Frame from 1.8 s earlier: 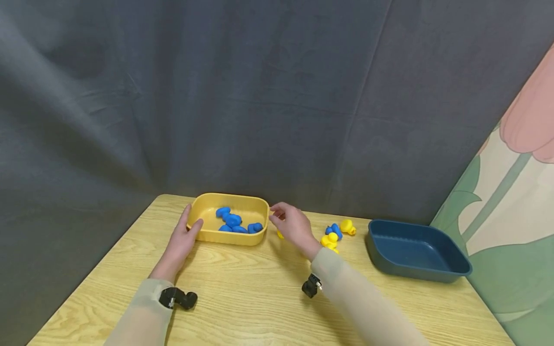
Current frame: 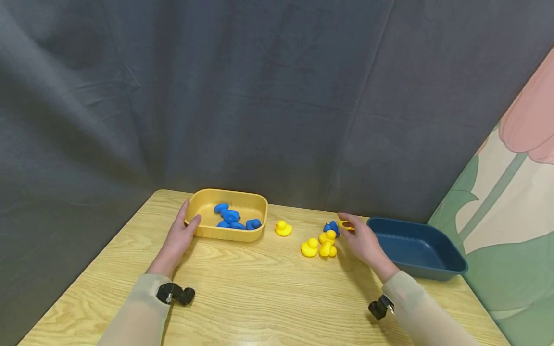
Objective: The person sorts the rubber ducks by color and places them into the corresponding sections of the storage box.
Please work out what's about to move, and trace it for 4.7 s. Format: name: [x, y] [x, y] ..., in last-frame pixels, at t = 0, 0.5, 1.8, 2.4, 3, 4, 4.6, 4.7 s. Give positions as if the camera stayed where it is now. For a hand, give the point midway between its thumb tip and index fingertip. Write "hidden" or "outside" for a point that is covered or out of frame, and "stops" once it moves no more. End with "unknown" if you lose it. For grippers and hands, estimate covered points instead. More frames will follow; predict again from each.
blue rubber duck: [332, 228] [332, 228] [332, 229] [338, 233] [340, 234] [331, 215] [304, 206] [298, 203]
right hand: [345, 222] [342, 222] [341, 225] [344, 232] [345, 233] [335, 216] [308, 207] [302, 205]

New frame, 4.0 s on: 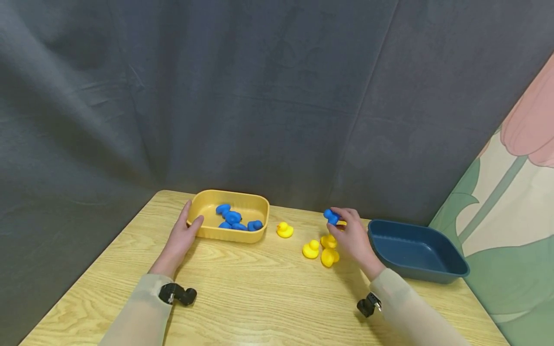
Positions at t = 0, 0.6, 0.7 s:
blue rubber duck: [332, 216] [306, 207] [300, 205]
right hand: [336, 218] [310, 209] [304, 207]

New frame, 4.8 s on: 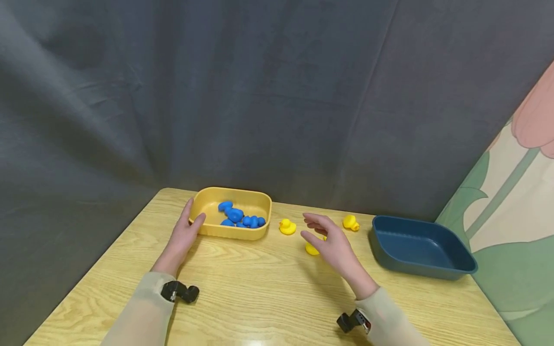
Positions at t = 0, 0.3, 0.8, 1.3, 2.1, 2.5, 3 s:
right hand: [309, 224] [321, 226] [334, 232] [340, 239] [362, 243] [374, 244] [389, 245]

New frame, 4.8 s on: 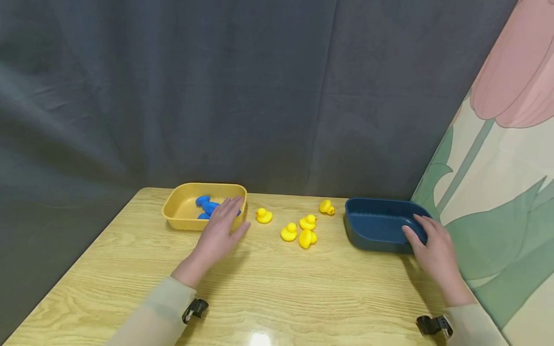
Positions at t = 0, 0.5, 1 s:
left hand: [252, 211] [276, 216] [293, 210]

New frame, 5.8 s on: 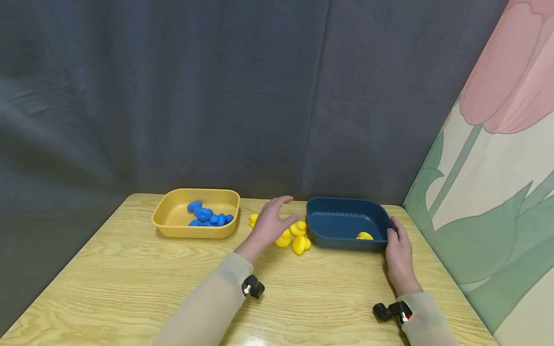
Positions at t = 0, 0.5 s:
left hand: [302, 207] [278, 209]

